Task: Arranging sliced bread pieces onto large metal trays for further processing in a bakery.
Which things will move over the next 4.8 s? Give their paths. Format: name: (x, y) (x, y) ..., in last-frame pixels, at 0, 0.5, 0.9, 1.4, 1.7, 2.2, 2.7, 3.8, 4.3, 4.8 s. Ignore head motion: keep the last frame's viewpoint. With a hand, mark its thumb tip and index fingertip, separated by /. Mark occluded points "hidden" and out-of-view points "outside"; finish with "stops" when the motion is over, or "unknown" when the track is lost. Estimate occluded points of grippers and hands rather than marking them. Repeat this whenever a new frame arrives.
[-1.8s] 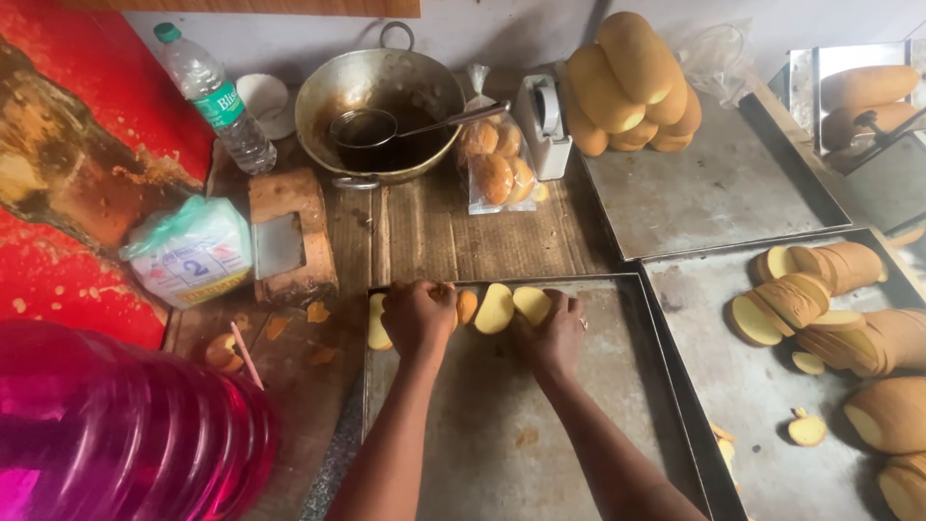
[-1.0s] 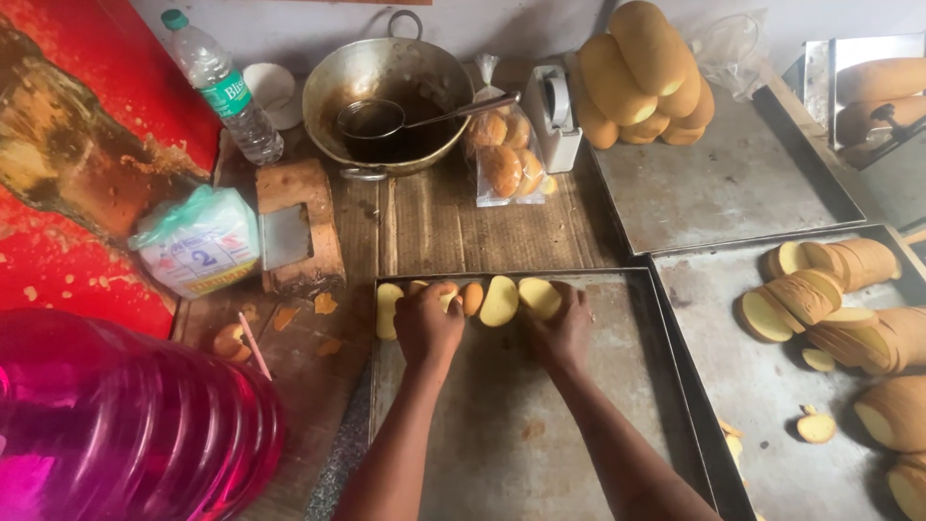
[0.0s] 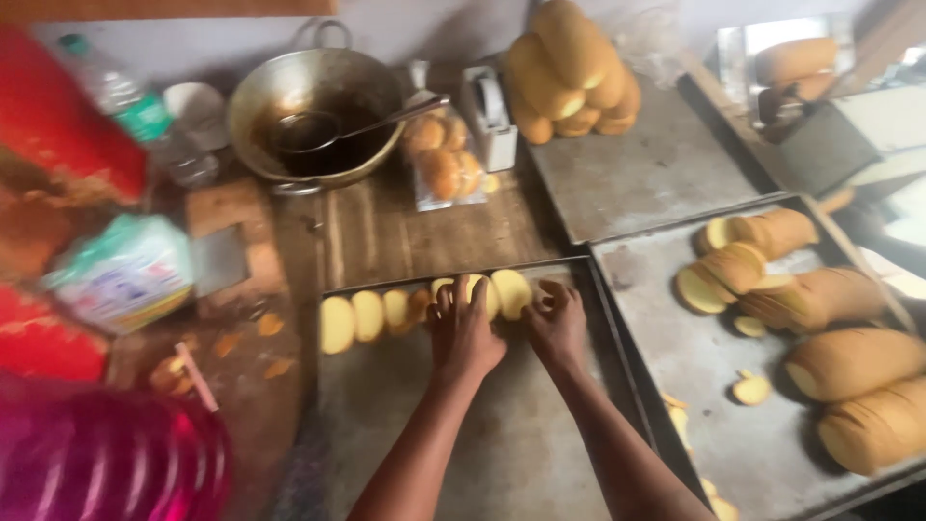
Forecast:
stack of bread slices: (721, 278) (705, 275) (543, 300) (541, 278) (578, 274) (603, 276) (565, 376) (382, 367) (365, 366) (365, 366)
left hand: (489, 331)/(479, 281) (515, 323)/(502, 285) (499, 328)/(513, 286) (505, 322)/(510, 286) (527, 319)/(538, 280) (543, 310)/(548, 275) (563, 311)/(555, 279) (340, 421)/(309, 385) (343, 411)/(318, 378) (501, 404)/(493, 345)
right hand: (525, 311)/(545, 284) (697, 283)/(699, 249) (552, 298)/(557, 294) (520, 293)/(554, 264) (553, 296)/(595, 253) (588, 288)/(617, 263) (570, 404)/(568, 357) (389, 387)/(404, 357) (392, 391)/(400, 356) (701, 267)/(736, 238)

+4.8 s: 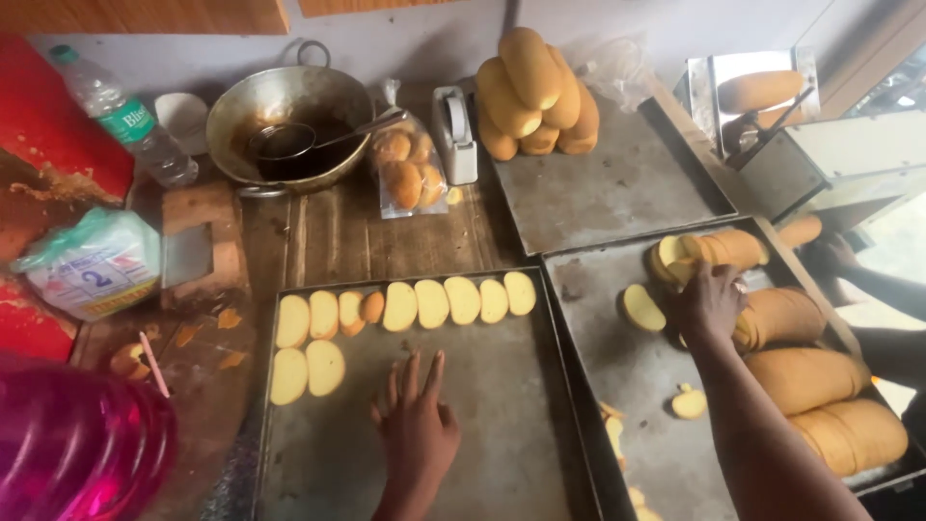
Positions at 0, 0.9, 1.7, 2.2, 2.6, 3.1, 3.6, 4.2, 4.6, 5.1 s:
stack of bread slices: (686, 260) (642, 240) (410, 343) (414, 338) (401, 348) (423, 346) (415, 355) (434, 344) hidden hidden
oval bread slice: (644, 308) (644, 308) (644, 308) (644, 308) (644, 308) (644, 308) (644, 308) (583, 306) (454, 339) (452, 343)
left hand: (439, 407)/(436, 349) (402, 420)/(393, 383) (310, 387)/(287, 359) (323, 395)/(307, 341) (358, 390)/(344, 342) (380, 388)/(369, 339) (409, 382)/(401, 334) (435, 363)/(423, 326) (456, 374)/(451, 325) (467, 364)/(456, 332)
right hand: (665, 289)/(701, 262) (627, 265)/(648, 225) (378, 368)/(418, 322) (374, 348)/(400, 325) (378, 352)/(401, 329) (404, 361)/(425, 330) (477, 333)/(486, 318) (594, 301)/(596, 285) (473, 330)/(477, 322) (695, 309)/(704, 308)

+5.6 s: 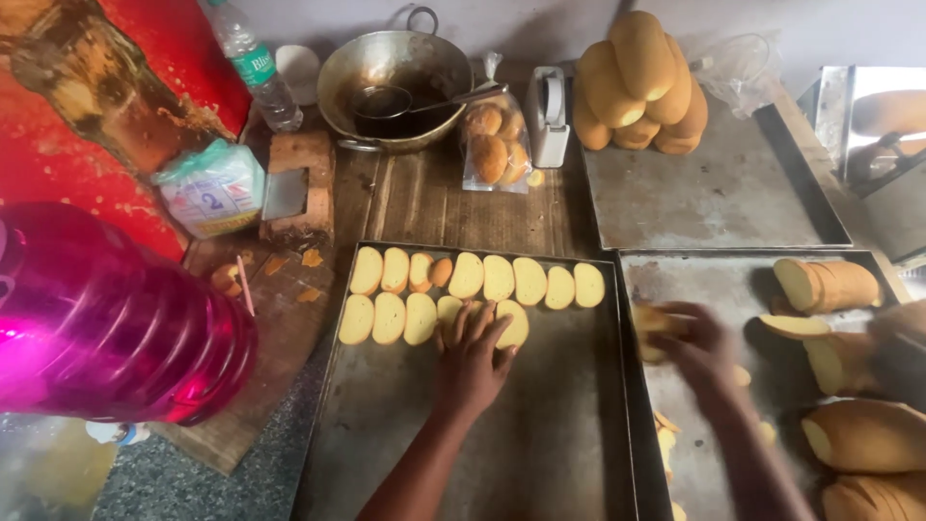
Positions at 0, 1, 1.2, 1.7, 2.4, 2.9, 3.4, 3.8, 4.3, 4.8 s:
stack of bread slices: (654, 331) (578, 330) (604, 336) (593, 340) (600, 329) (591, 325) stops
stack of bread slices with crust end: hidden (698, 327) (698, 327) (698, 327) (698, 327) (696, 332) (495, 379) (435, 385) (372, 375) (431, 378)
left hand: (516, 351)/(509, 317) (531, 358)/(538, 303) (553, 361)/(575, 307) (558, 372)/(575, 318) (567, 363)/(572, 308) (567, 389)/(545, 327) (452, 388)/(444, 351) (403, 417)/(393, 363) (328, 398)/(323, 355) (346, 413)/(346, 364)
right hand: (653, 337)/(661, 312) (573, 335)/(590, 319) (593, 346)/(618, 326) (586, 367)/(603, 349) (612, 350)/(607, 328) (673, 357)/(707, 314) (509, 371)/(510, 358) (456, 375)/(456, 363) (353, 387)/(390, 356) (409, 390)/(437, 363)

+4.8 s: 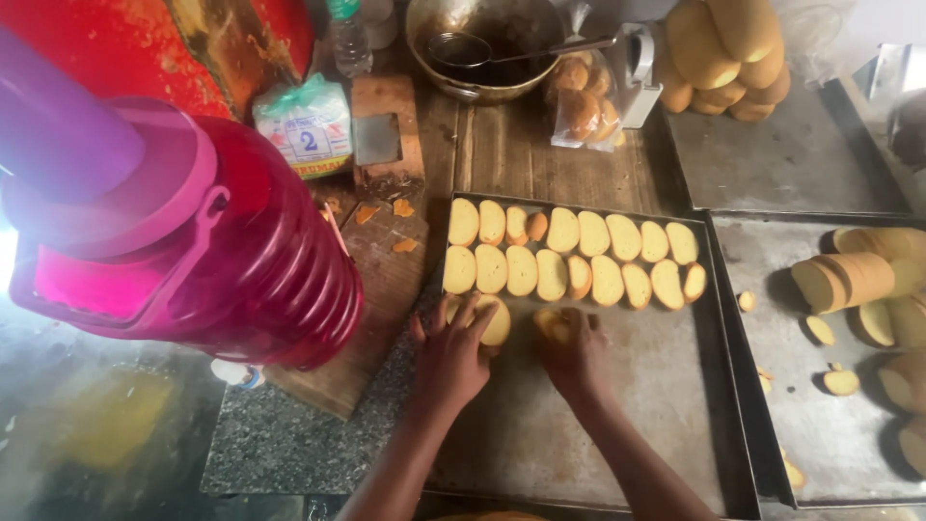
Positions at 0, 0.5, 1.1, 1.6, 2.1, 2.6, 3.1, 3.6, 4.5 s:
stack of bread slices with crust end: (554, 327) (594, 324) (583, 322) (582, 315) (564, 319) stops
stack of bread slices: (819, 284) (819, 284) (819, 284) (821, 271) (734, 290) (612, 322) (659, 333) (680, 328) (715, 331)
left hand: (491, 356)/(494, 308) (524, 349)/(526, 305) (556, 352)/(560, 303) (596, 333)/(585, 298) (608, 338)/(597, 291) (579, 336)/(590, 295) (626, 367)/(637, 314) (652, 367)/(660, 305) (701, 372)/(700, 323)
right hand: (540, 337)/(565, 312) (579, 331)/(600, 312) (588, 335)/(600, 320) (806, 289)/(857, 274) (754, 299)/(766, 285) (602, 334)/(643, 305) (651, 344)/(686, 324) (675, 329)/(719, 313) (715, 334)/(745, 335)

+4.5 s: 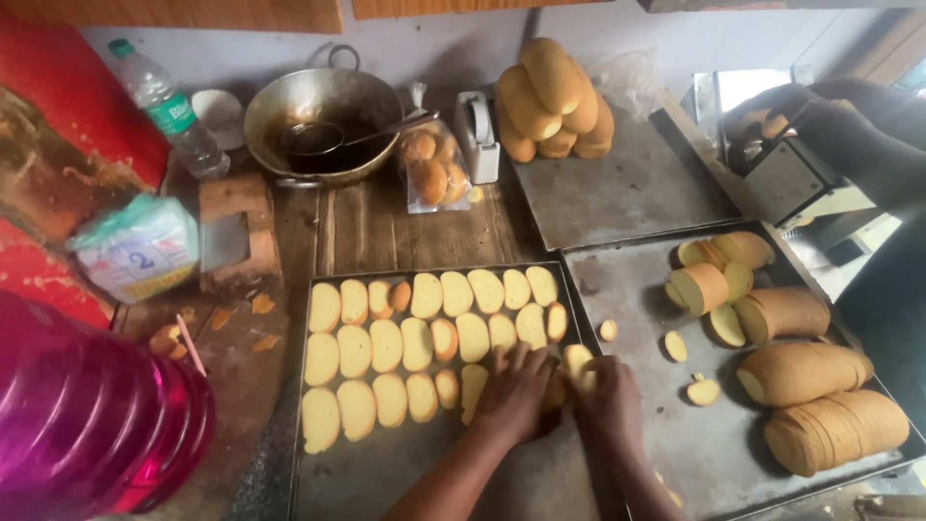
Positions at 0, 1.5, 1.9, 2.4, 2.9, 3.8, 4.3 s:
stack of bread slices: (579, 363) (550, 365) stops
thick stack of bread slices: (699, 288) (631, 309) (584, 422) (448, 461) (275, 508) (356, 487) (364, 490)
left hand: (558, 415)/(551, 364) (555, 399)/(547, 365) (545, 391)/(541, 348) (414, 458)/(408, 424) outside/(266, 498) outside/(278, 496) outside/(283, 497)
right hand: (564, 374)/(593, 367) (632, 304)/(643, 292) (578, 425)/(571, 388) (450, 466)/(472, 428) outside/(298, 460) (347, 498)/(371, 469) (354, 490)/(378, 462)

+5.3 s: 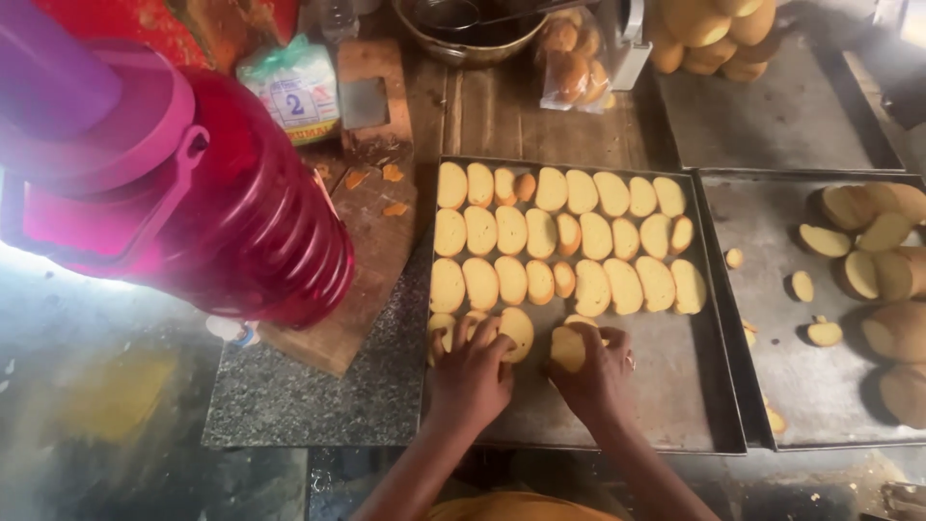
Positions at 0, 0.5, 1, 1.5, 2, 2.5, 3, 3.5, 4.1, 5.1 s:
thick stack of bread slices: (572, 344) (550, 329) (573, 339) (592, 336) (606, 333) (601, 336) hidden hidden hidden hidden
oval bread slice: (825, 240) (825, 240) (825, 240) (803, 237) (726, 274) (636, 352) (629, 332) (648, 332) (648, 332) (645, 321)
small stack of bread slices: (861, 275) (861, 275) (861, 275) (861, 275) (861, 275) (861, 275) (861, 275) (864, 268) (857, 251) (664, 329)
left hand: (505, 368)/(509, 347) (514, 368)/(517, 319) (540, 371)/(549, 325) (598, 374)/(580, 315) (631, 361)/(601, 302) (610, 367)/(597, 308) (627, 384)/(625, 310) (638, 387)/(635, 315) (651, 357)/(631, 303) (639, 374)/(644, 325)
right hand: (546, 371)/(575, 326) (541, 350)/(569, 317) (578, 343)/(594, 314) (800, 255)/(824, 224) (770, 260)/(742, 249) (645, 390)/(637, 329) (770, 292)/(785, 273) (840, 282)/(894, 271) (834, 269)/(893, 251) (655, 349)/(685, 304)

